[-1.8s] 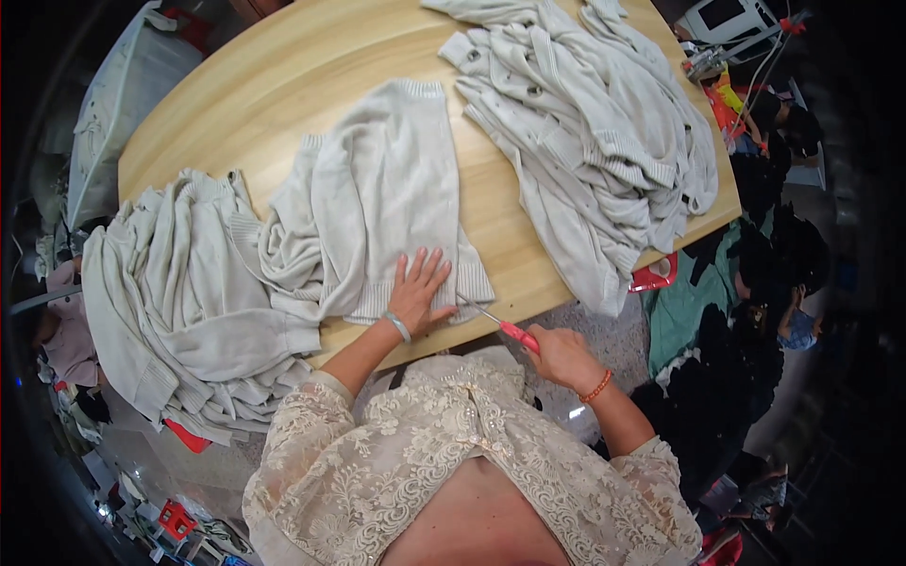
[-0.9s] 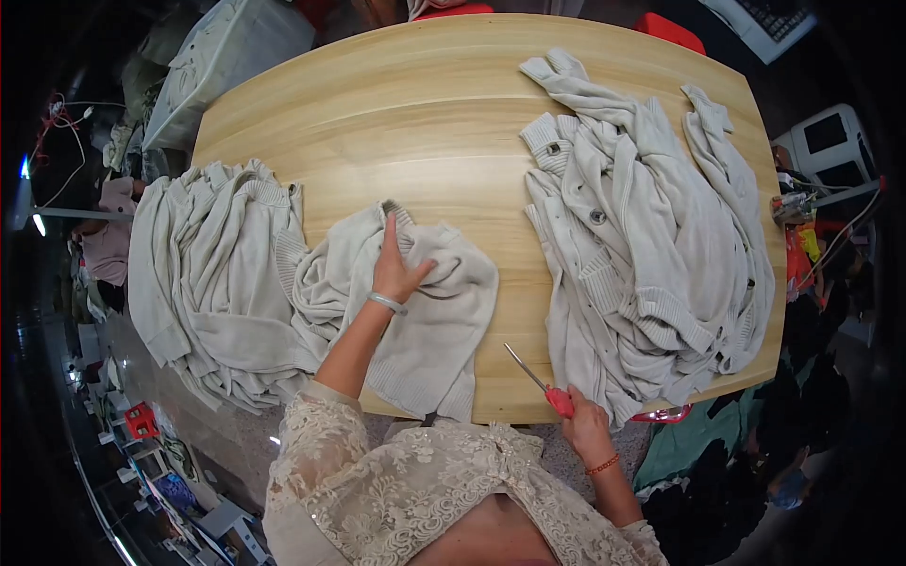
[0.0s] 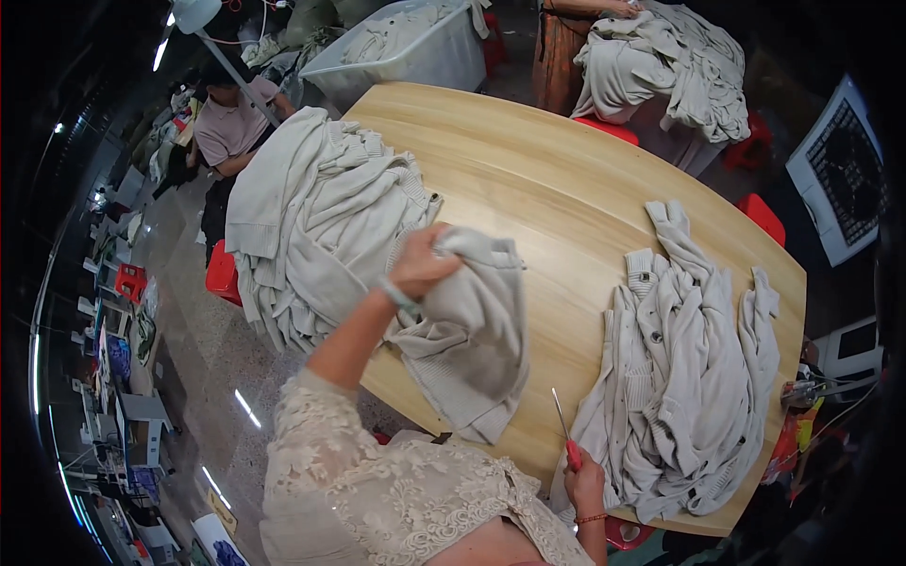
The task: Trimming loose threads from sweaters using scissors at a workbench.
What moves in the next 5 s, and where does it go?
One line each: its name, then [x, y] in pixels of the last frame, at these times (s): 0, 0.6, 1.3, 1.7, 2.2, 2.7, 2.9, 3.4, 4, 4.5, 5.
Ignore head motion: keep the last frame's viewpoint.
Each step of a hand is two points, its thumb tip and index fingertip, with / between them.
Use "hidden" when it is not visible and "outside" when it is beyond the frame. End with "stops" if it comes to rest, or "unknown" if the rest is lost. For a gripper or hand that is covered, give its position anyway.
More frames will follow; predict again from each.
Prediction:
red-handled tool with long metal nozzle: [572, 450] [527, 397] [493, 412] [497, 387] [645, 456] [671, 388] [666, 403] [460, 329] [448, 348] [525, 407] [534, 442]
light grey buttoned knit sweater: [462, 330] [198, 237] [298, 206] [343, 223] [380, 213] stops
light grey buttoned knit sweater: [697, 361] [697, 361] [697, 361] [697, 361] [697, 361] [696, 376] [689, 368] [597, 317] [545, 295] [547, 303] [559, 305]
left hand: [457, 258]/[464, 241] [53, 168]/[63, 157] [339, 145]/[329, 125] [322, 152]/[322, 140] [514, 243]/[538, 225] [667, 298]/[685, 303] [667, 284]/[677, 282] [464, 206]/[469, 196] [452, 180]/[457, 164] [555, 277]/[545, 248] [562, 244]/[564, 245]
right hand: [573, 467]/[575, 450] [535, 413]/[536, 403] [495, 427]/[503, 423] [498, 401]/[504, 411] [623, 459]/[633, 470] [657, 408]/[664, 410] [651, 424]/[660, 423] [467, 360]/[474, 357] [433, 365]/[441, 372] [506, 414]/[510, 417] [530, 449]/[532, 437]

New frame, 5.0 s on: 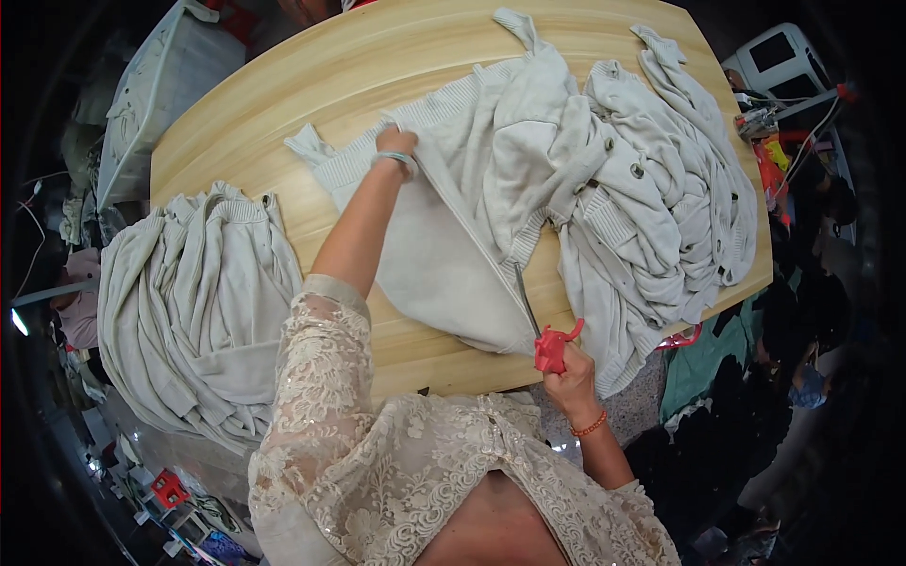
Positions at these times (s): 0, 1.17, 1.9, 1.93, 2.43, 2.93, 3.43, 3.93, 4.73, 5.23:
red-handled tool with long metal nozzle: [548, 348] [453, 301] [379, 182] [380, 183] [393, 199] [431, 252] [454, 273] [406, 245] [489, 345] [474, 357]
left hand: [415, 132]/[418, 131] [385, 206]/[360, 177] [377, 197]/[363, 170] [377, 197]/[363, 170] [375, 193]/[360, 167] [373, 175]/[359, 151] [399, 232]/[389, 197] [425, 270]/[421, 241] [426, 309]/[421, 275] [428, 339]/[435, 317]
right hand: [550, 357]/[543, 346] [473, 316]/[471, 301] [389, 200]/[402, 188] [390, 201]/[403, 189] [402, 221]/[415, 207] [440, 270]/[452, 257] [466, 291]/[468, 276] [422, 267]/[433, 258] [500, 359]/[503, 345] [484, 378]/[493, 368]

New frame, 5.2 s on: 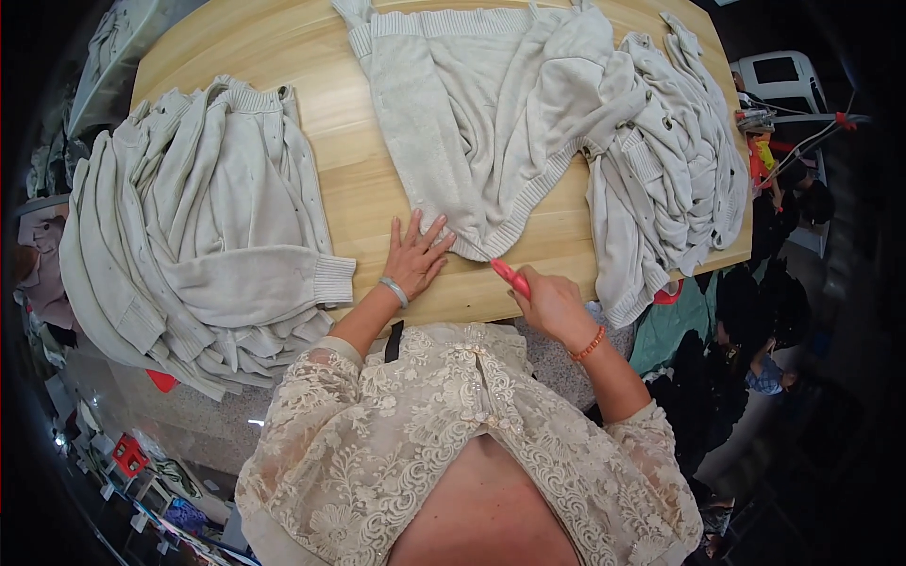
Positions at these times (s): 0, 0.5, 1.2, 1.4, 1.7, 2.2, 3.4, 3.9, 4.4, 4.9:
red-handled tool with long metal nozzle: [505, 273] [499, 272] [479, 269] [490, 288] [520, 236] [595, 163] [505, 246] [543, 265] [567, 232] [537, 145]
light grey buttoned knit sweater: [474, 113] [474, 113] [474, 113] [474, 113] [465, 120] [495, 113] [412, 150] [427, 131] [433, 120] [433, 120]
left hand: [443, 260]/[454, 235] [437, 252]/[443, 224] [429, 244]/[435, 220] [425, 244]/[435, 219] [386, 274]/[389, 248] [544, 60]/[524, 39] [419, 109]/[419, 88] [500, 93]/[514, 66] [490, 96]/[495, 68] [496, 94]/[498, 66]
right hand: [516, 296]/[525, 287] [512, 291]/[519, 281] [494, 287]/[504, 278] [503, 308]/[514, 298] [526, 254]/[534, 256] [581, 170]/[586, 175] [505, 265]/[508, 260] [545, 278]/[558, 270] [565, 250]/[578, 237] [539, 158]/[550, 151]

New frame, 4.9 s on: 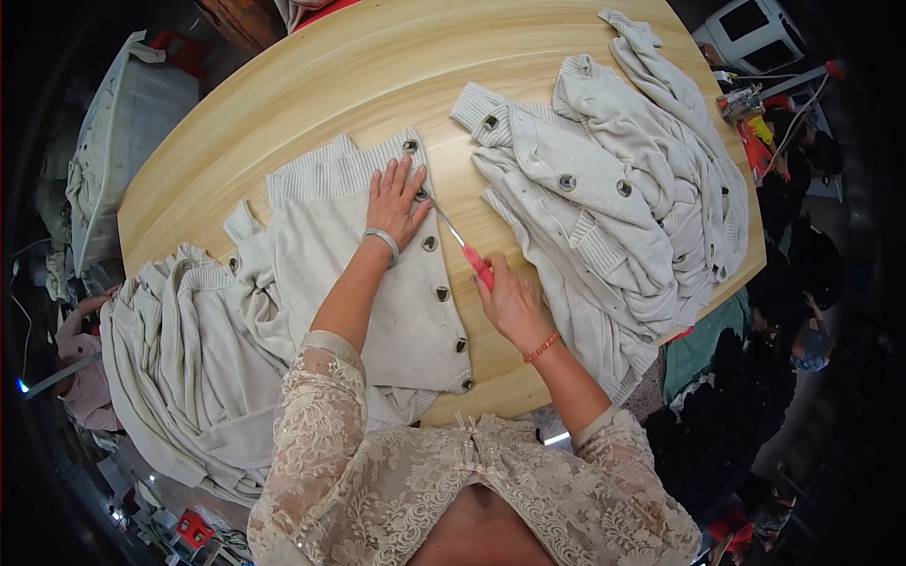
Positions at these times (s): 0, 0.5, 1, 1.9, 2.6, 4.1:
red-handled tool with long metal nozzle: [476, 262] [485, 272] [502, 288] [513, 332] [520, 349] [517, 403]
left hand: [430, 201]/[424, 168] [424, 192]/[423, 163] [420, 191]/[412, 164] [439, 264]/[440, 236] [449, 291]/[448, 269] [466, 352]/[471, 338]
right hand: [479, 277]/[492, 263] [486, 289]/[502, 281] [504, 303]/[514, 292] [518, 345]/[525, 334] [524, 362]/[532, 353] [524, 418]/[536, 414]

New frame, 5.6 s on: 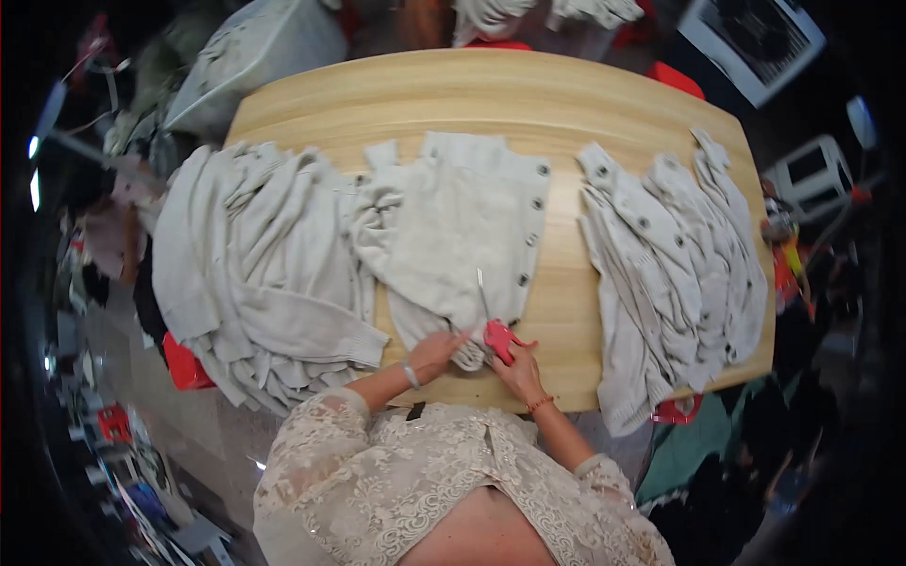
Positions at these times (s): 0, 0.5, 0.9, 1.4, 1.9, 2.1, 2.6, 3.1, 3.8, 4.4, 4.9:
red-handled tool with long metal nozzle: [497, 337] [504, 308] [412, 293] [532, 320] [659, 382] [651, 352] [659, 348] [580, 330] [407, 349] [561, 414] [583, 389]
light grey buttoned knit sweater: [453, 241] [385, 263] [306, 321] [330, 256] [479, 231] stops
light grey buttoned knit sweater: [630, 297] [630, 297] [630, 297] [630, 297] [630, 297] [632, 322] [639, 298] [565, 264] [471, 274] [531, 283] [535, 275]
left hand: [447, 366]/[467, 335] [467, 360]/[471, 326] [346, 257]/[377, 235] [363, 231]/[346, 207] [576, 279]/[599, 257] [605, 255]/[624, 240] [570, 193]/[592, 195] [424, 177]/[443, 172] [290, 124]/[299, 119] [555, 265]/[570, 233] [565, 324]/[573, 283]
right hand: [493, 356]/[498, 351] [494, 334]/[490, 333] [417, 322]/[425, 318] [524, 341]/[532, 339] [647, 382]/[656, 388] [642, 366]/[655, 362] [650, 360]/[661, 365] [569, 348]/[586, 347] [431, 369]/[436, 366] [564, 423]/[569, 420] [575, 406]/[587, 398]

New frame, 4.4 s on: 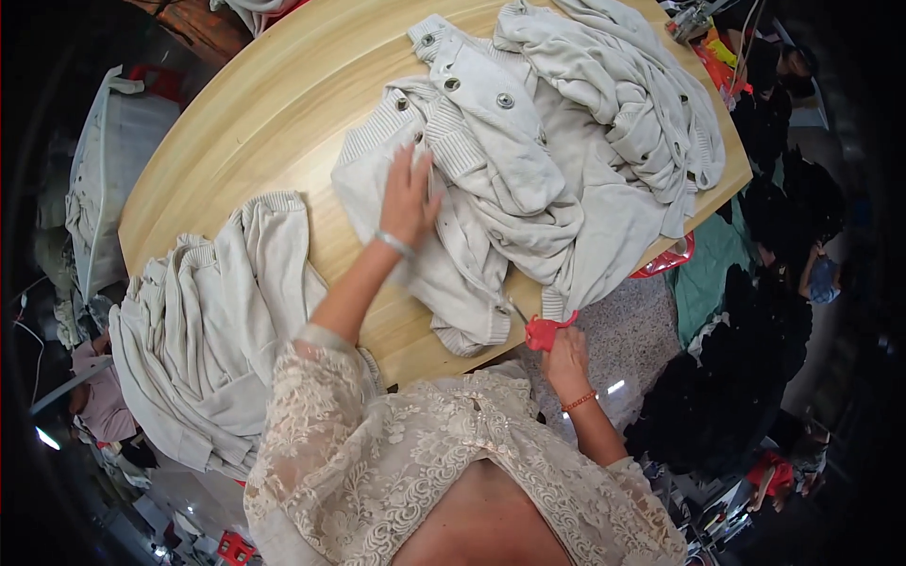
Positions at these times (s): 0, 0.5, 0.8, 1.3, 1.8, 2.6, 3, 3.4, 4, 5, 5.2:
red-handled tool with long metal nozzle: [539, 333] [544, 302] [548, 292] [495, 288] [502, 272] [493, 267] [507, 240] [525, 312] [511, 297] [533, 333] [542, 357]
left hand: [439, 193]/[431, 153] [482, 250]/[465, 202] [455, 243]/[456, 214] [454, 243]/[441, 200] [447, 185]/[442, 147] [437, 175]/[436, 144] [433, 176]/[431, 144] [466, 258]/[466, 231] [463, 248]/[472, 227] [483, 276]/[482, 242] [483, 279]/[481, 254]
right hand: [546, 341]/[552, 333] [544, 323]/[553, 310] [553, 304]/[565, 290] [511, 305]/[516, 288] [515, 293]/[518, 272] [506, 280]/[515, 269] [520, 262]/[523, 244] [541, 327]/[543, 311] [521, 314]/[531, 307] [542, 349]/[548, 340] [551, 374]/[561, 368]

